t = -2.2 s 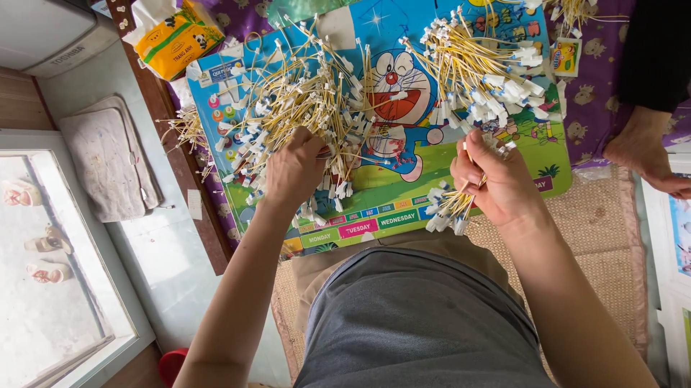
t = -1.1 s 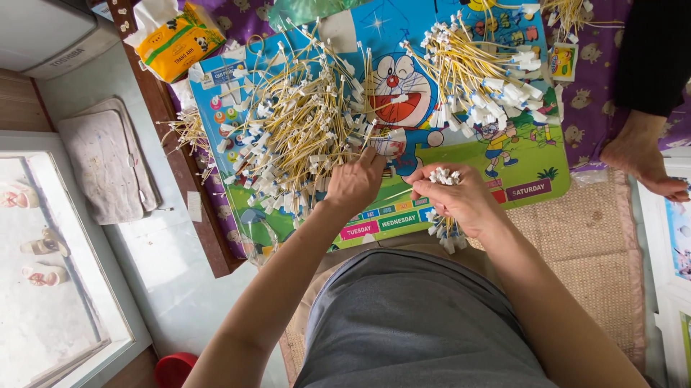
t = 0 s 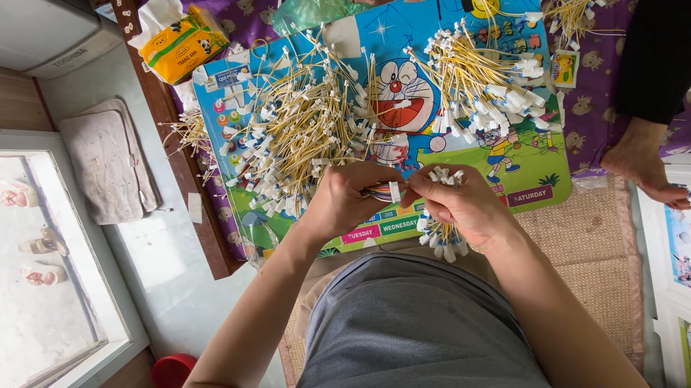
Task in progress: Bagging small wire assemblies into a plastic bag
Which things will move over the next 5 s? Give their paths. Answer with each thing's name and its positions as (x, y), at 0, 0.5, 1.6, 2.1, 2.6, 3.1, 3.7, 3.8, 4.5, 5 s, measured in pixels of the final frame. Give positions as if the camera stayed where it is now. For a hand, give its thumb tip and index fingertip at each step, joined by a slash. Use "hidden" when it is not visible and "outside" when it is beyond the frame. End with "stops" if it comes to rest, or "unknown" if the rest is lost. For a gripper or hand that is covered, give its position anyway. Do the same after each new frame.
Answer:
bunch of yellow wires with white connectors: (444, 212) (442, 210) (460, 193) (455, 206) (443, 210) (437, 211) (443, 212) (442, 209) (444, 203) (457, 198)
white connector with short multicolored wires: (385, 192) (386, 188) (360, 161) (373, 165) (385, 164) (395, 176) (386, 179) (386, 181) (392, 193) (362, 147)
left hand: (396, 191)/(403, 181) (408, 214)/(411, 175) (352, 161)/(358, 156) (376, 173)/(375, 167) (387, 170)/(386, 167) (403, 185)/(402, 177) (386, 186)/(390, 173) (384, 189)/(389, 175) (406, 193)/(411, 180) (374, 156)/(364, 151)
right hand: (411, 183)/(404, 187) (411, 178)/(404, 180) (436, 162)/(434, 155) (425, 186)/(420, 182) (411, 183)/(408, 183) (420, 179)/(408, 177) (409, 181)/(403, 182) (406, 183)/(400, 183) (406, 186)/(397, 190) (434, 167)/(431, 170)

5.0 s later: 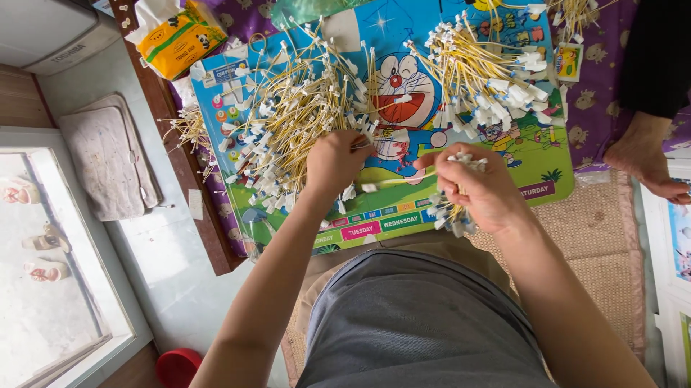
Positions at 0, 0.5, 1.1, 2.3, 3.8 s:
bunch of yellow wires with white connectors: (457, 194) (453, 191) (446, 201) (434, 212) (438, 207)
white connector with short multicolored wires: (362, 142) (372, 148) (368, 163) (389, 173) (354, 160)
left hand: (373, 152)/(363, 147) (372, 154)/(364, 153) (376, 171)/(372, 165) (392, 180)/(396, 171) (375, 174)/(364, 161)
right hand: (433, 163)/(430, 166) (437, 154)/(440, 154) (416, 171)/(415, 169) (418, 169)/(407, 167) (408, 176)/(410, 182)

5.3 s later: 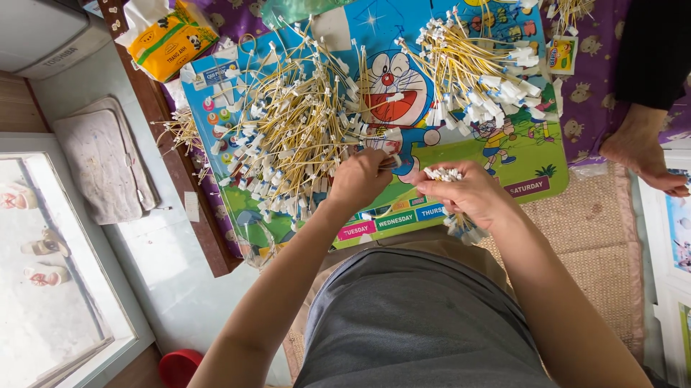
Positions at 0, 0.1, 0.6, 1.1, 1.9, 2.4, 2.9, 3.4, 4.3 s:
bunch of yellow wires with white connectors: (455, 205) (448, 203) (434, 207) (443, 201) (439, 205) (433, 210) (452, 197) (438, 185) (448, 201)
white connector with short multicolored wires: (388, 163) (391, 161) (393, 166) (389, 169) (381, 183) (362, 179) (316, 149) (370, 160) (394, 160)
left hand: (390, 174)/(384, 167) (394, 171)/(394, 167) (399, 174)/(398, 169) (389, 181)/(393, 171) (389, 179)/(404, 168) (385, 194)/(381, 173) (320, 150)/(322, 143) (371, 167)/(382, 156) (395, 172)/(393, 162)
right hand: (423, 187)/(417, 183) (421, 180)/(416, 181) (417, 170)/(407, 170) (412, 178)/(414, 167) (409, 177)/(403, 178) (407, 180)/(401, 180) (448, 151)/(440, 156) (411, 157)/(406, 152) (417, 173)/(416, 174)

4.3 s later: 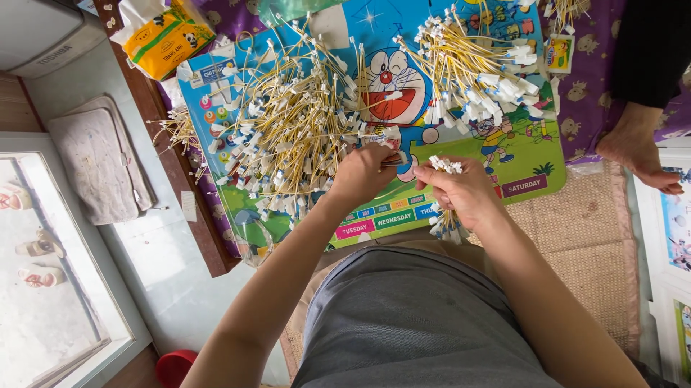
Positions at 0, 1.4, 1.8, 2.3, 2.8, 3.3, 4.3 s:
bunch of yellow wires with white connectors: (447, 200) (437, 208) (441, 200) (423, 204) (443, 184) (444, 190) (437, 208)
white connector with short multicolored wires: (393, 160) (392, 185) (391, 185) (373, 185) (334, 144) (368, 173) (412, 165)
left hand: (394, 171)/(391, 161) (394, 181)/(406, 170) (393, 188)/(402, 172) (387, 206)/(384, 185) (330, 139)/(332, 139) (373, 178)/(377, 174) (420, 170)/(419, 157)
right hand: (417, 173)/(415, 173) (407, 177)/(402, 180) (411, 178)/(404, 182) (407, 179)/(402, 184) (436, 139)/(434, 145) (417, 171)/(410, 162) (424, 169)/(417, 174)

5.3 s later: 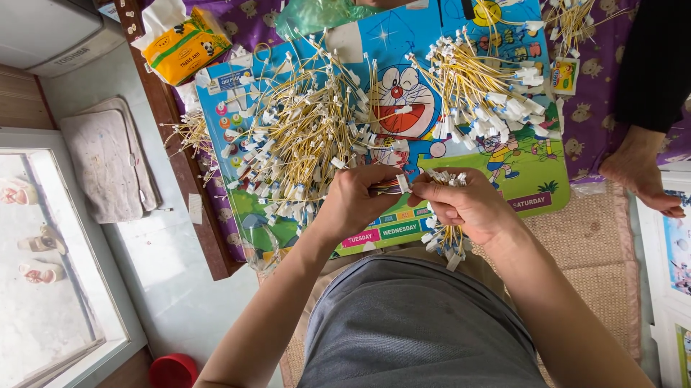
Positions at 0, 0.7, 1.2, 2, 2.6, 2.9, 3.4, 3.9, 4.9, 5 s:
bunch of yellow wires with white connectors: (447, 218) (447, 215) (459, 200) (440, 213) (459, 219) (444, 210) (433, 218) stops
white connector with short multicolored wires: (394, 186) (396, 194) (335, 194) (383, 189) (393, 162) (386, 164) (393, 168) (390, 176) (388, 185) (388, 186)
single yellow wire with white ends: hidden hidden hidden hidden (394, 201) (384, 205) (377, 202) hidden hidden hidden
left hand: (393, 193)/(400, 178) (403, 195)/(414, 180) (339, 196)/(335, 191) (388, 197)/(391, 198) (388, 172)/(390, 166) (389, 172)/(389, 171) (397, 177)/(399, 179) (397, 184)/(398, 177) (395, 184)/(405, 174) (398, 186)/(406, 176)
right hand: (415, 188)/(409, 189) (420, 196)/(413, 195) (446, 169)/(447, 171) (407, 195)/(404, 192) (436, 192)/(434, 190) (409, 182)/(410, 187) (410, 181)/(405, 185) (406, 179)/(405, 181) (409, 183)/(402, 182) (409, 185)/(402, 185)

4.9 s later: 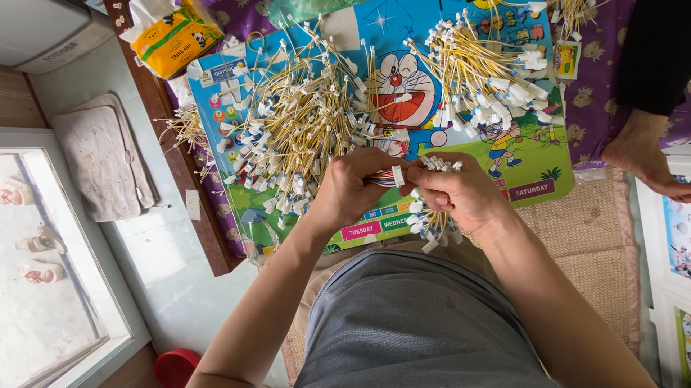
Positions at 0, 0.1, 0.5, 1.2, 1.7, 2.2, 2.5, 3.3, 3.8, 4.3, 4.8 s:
bunch of yellow wires with white connectors: (435, 205) (435, 206) (439, 204) (455, 196) (431, 196) (453, 207) (439, 203) (434, 201) (424, 207) (426, 204) (435, 203)
white connector with short multicolored wires: (389, 177) (388, 178) (391, 187) (295, 150) (385, 179) (388, 159) (390, 156) (385, 162) (376, 178) (373, 184) (370, 184)
single yellow wire with white ends: hidden hidden hidden hidden hidden (405, 207) (384, 211) hidden hidden hidden hidden
left hand: (396, 176)/(406, 166) (399, 178)/(407, 167) (399, 189)/(407, 177) (293, 147)/(299, 145) (380, 169)/(388, 169) (378, 164)/(386, 162) (390, 169)/(389, 159) (393, 173)/(393, 166) (380, 185)/(384, 166) (376, 186)/(386, 175) (377, 193)/(390, 177)
right hand: (410, 174)/(402, 174) (410, 177)/(402, 176) (405, 187)/(401, 183) (450, 152)/(449, 157) (402, 166)/(399, 164) (421, 189)/(417, 187) (413, 173)/(413, 179) (416, 170)/(409, 169) (396, 174)/(389, 180) (391, 179)/(388, 181) (397, 180)/(393, 181)

